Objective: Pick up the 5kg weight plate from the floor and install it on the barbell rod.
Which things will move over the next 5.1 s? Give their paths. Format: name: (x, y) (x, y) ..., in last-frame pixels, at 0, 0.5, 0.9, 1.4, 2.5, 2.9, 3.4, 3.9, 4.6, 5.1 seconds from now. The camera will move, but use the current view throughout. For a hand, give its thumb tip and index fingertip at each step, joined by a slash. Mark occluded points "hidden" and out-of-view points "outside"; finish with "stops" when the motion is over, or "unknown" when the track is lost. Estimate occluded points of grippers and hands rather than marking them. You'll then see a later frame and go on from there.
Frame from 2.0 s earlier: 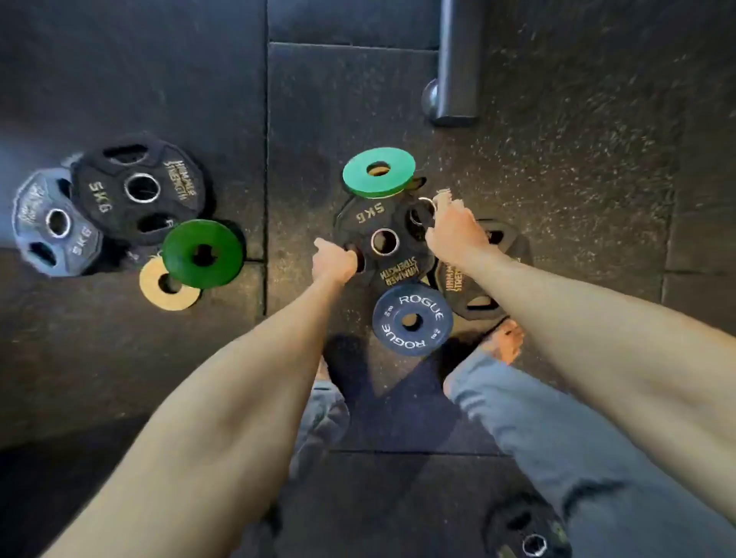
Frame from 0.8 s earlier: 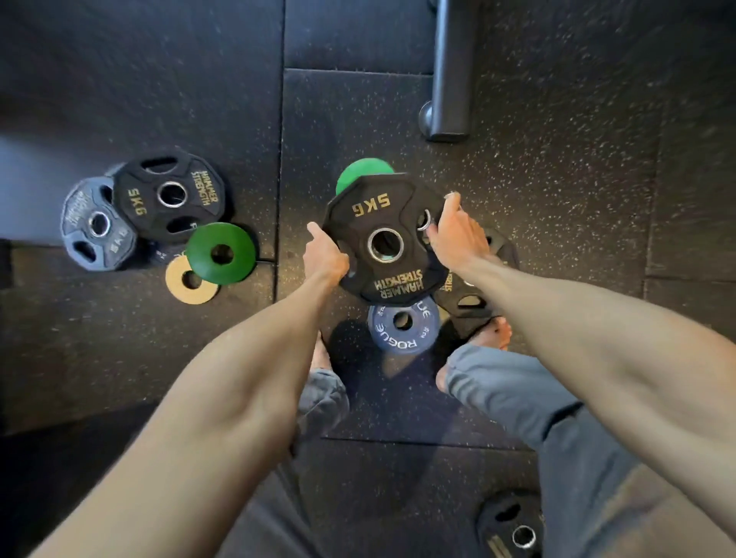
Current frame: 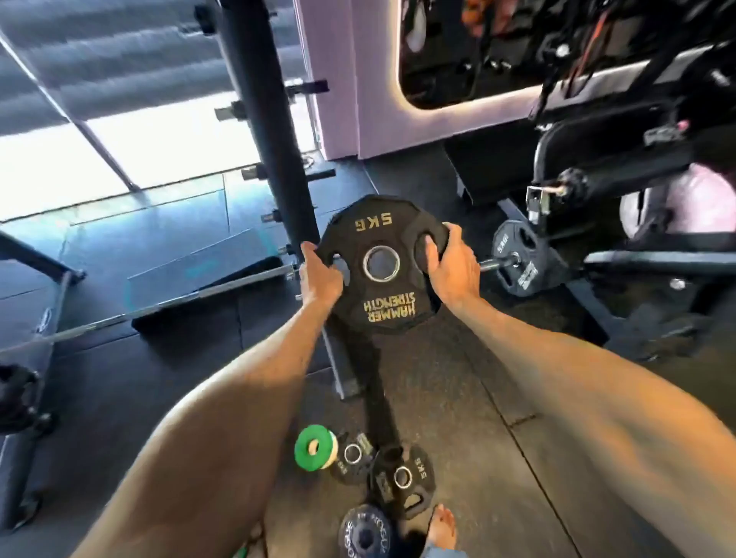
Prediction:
black 5kg Hammer Strength plate: (381, 263) (438, 48) outside outside outside outside outside outside outside hidden
left hand: (332, 269)/(320, 252) (380, 24)/(362, 6) outside outside outside outside outside outside (270, 13)/(267, 20) (377, 156)/(376, 156)
right hand: (429, 238)/(442, 230) (500, 13)/(503, 13) outside outside outside outside outside outside outside/(264, 11) (355, 127)/(358, 130)

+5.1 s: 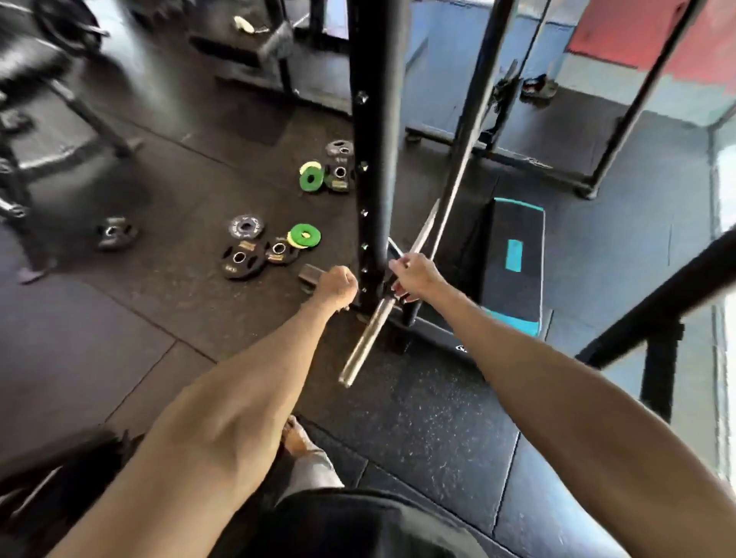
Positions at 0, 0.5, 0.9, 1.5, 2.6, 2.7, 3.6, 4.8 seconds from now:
black 5kg Hammer Strength plate: (240, 259) (240, 259) (240, 259) (240, 259) (241, 253) (238, 246) (218, 145) (305, 172)
left hand: (347, 282)/(355, 291) (200, 286)/(207, 294) (175, 246)/(178, 250) (194, 222)/(195, 225) (220, 250)/(221, 246) (217, 244)/(217, 240) (203, 136)/(204, 126) (312, 56)/(361, 42)
right hand: (391, 263)/(393, 276) (220, 271)/(232, 275) (197, 236)/(207, 242) (217, 220)/(221, 225) (257, 254)/(271, 253) (255, 246)/(269, 245) (228, 148)/(238, 149) (225, 250)/(250, 291)

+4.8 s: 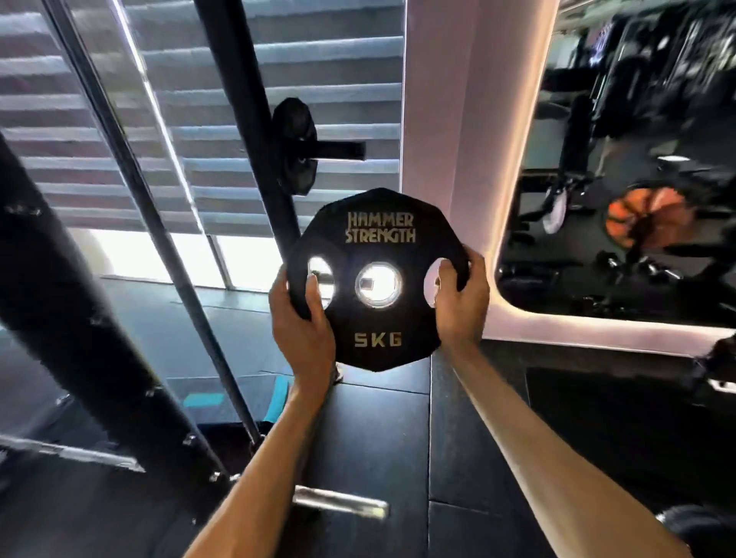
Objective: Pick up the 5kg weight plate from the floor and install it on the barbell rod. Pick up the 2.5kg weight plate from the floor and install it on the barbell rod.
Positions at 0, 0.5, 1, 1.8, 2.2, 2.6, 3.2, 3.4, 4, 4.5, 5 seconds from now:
black 5kg Hammer Strength plate: (378, 283) (369, 181) (376, 164) (376, 152) (362, 153) (326, 154) (308, 153) stops
left hand: (308, 279)/(288, 266) (314, 163)/(304, 163) (334, 148)/(324, 143) (351, 142)/(341, 146) (348, 141)/(336, 146) (312, 143)/(289, 151) (290, 163)/(265, 162) (283, 223)/(279, 230) (238, 504)/(250, 494) outside outside
right hand: (446, 262)/(455, 248) (425, 159)/(424, 157) (417, 147)/(415, 148) (392, 136)/(383, 140) (370, 141)/(362, 147) (338, 143)/(329, 143) (318, 173)/(314, 175) (319, 224)/(310, 233) (235, 466)/(240, 475) outside outside

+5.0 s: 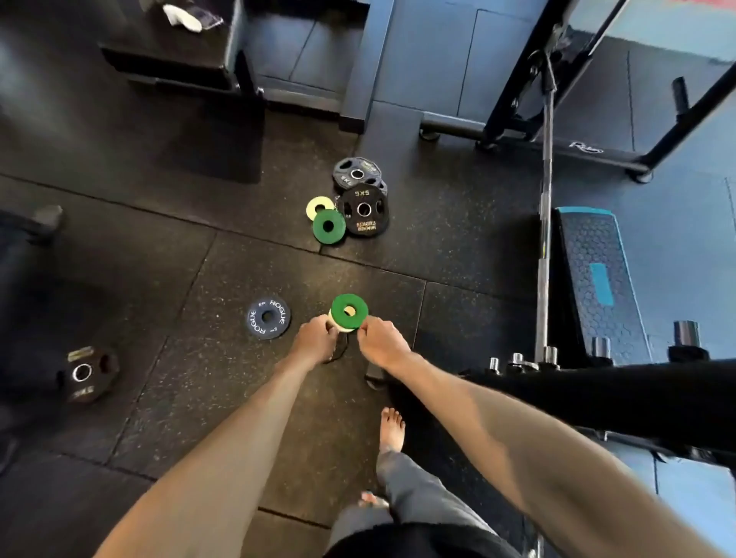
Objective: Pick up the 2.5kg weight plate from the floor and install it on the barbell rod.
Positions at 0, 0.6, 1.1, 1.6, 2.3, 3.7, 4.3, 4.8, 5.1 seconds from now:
black 2.5kg Hammer Strength plate: (335, 343) (335, 343) (335, 343) (324, 339) (316, 351) outside hidden hidden hidden
left hand: (332, 331)/(333, 336) (290, 297)/(291, 303) (299, 330)/(296, 325) (306, 340)/(294, 330) (295, 347)/(289, 334) outside unknown
right hand: (364, 329)/(364, 335) (327, 296)/(330, 301) (339, 342)/(340, 345) (342, 339)/(350, 339) (337, 358)/(342, 356) outside unknown

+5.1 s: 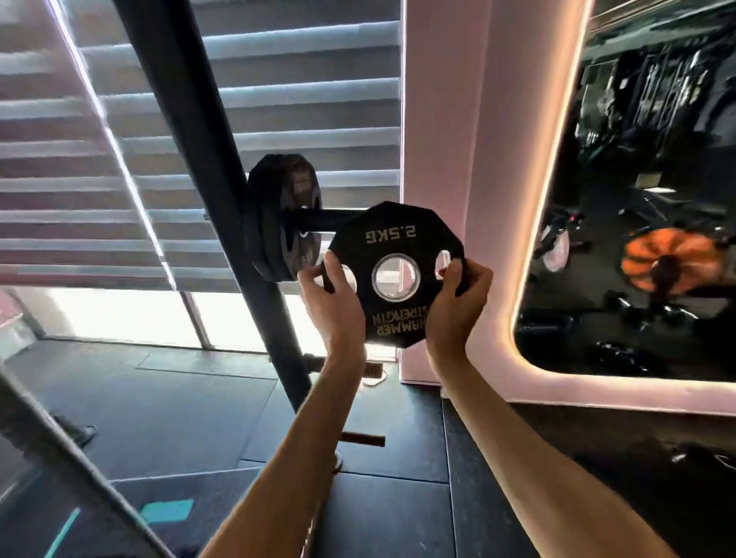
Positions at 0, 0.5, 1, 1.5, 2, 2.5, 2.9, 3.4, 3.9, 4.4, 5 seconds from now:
black 2.5kg Hammer Strength plate: (396, 276) (389, 230) (380, 228) (372, 226) (333, 226) (320, 241) stops
left hand: (326, 254)/(334, 268) (355, 215)/(350, 225) (384, 208)/(371, 220) (385, 208)/(374, 219) (327, 212)/(311, 228) (301, 246)/(298, 259) (229, 471)/(235, 472) outside unknown
right hand: (457, 265)/(457, 263) (426, 214)/(424, 217) (398, 215)/(391, 218) (387, 214)/(379, 219) (361, 207)/(354, 215) (342, 248)/(334, 259) (268, 431)/(268, 442) outside outside unknown

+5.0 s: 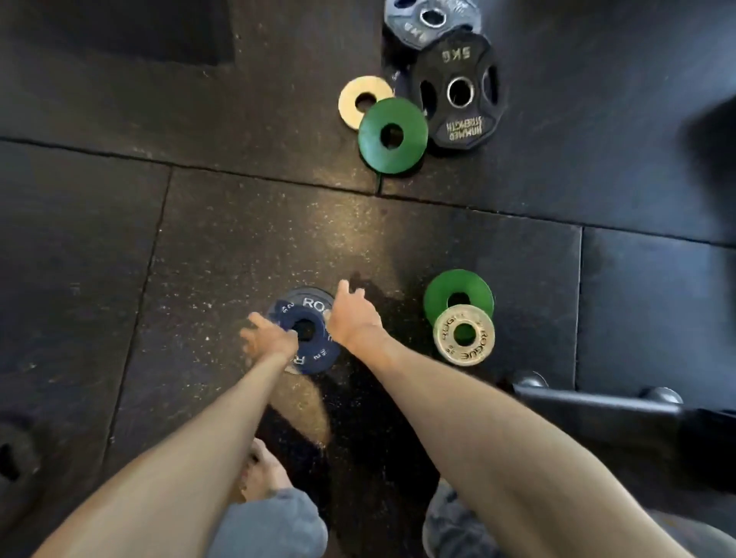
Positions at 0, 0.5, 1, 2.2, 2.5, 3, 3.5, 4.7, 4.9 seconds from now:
blue Rogue plate: (304, 330) (304, 330) (365, 337) hidden hidden hidden hidden hidden hidden
left hand: (288, 335)/(256, 323) (294, 331)/(258, 320) (357, 336)/(314, 304) unknown
right hand: (330, 312)/(347, 283) (316, 323)/(334, 296) (381, 335)/(422, 299) unknown

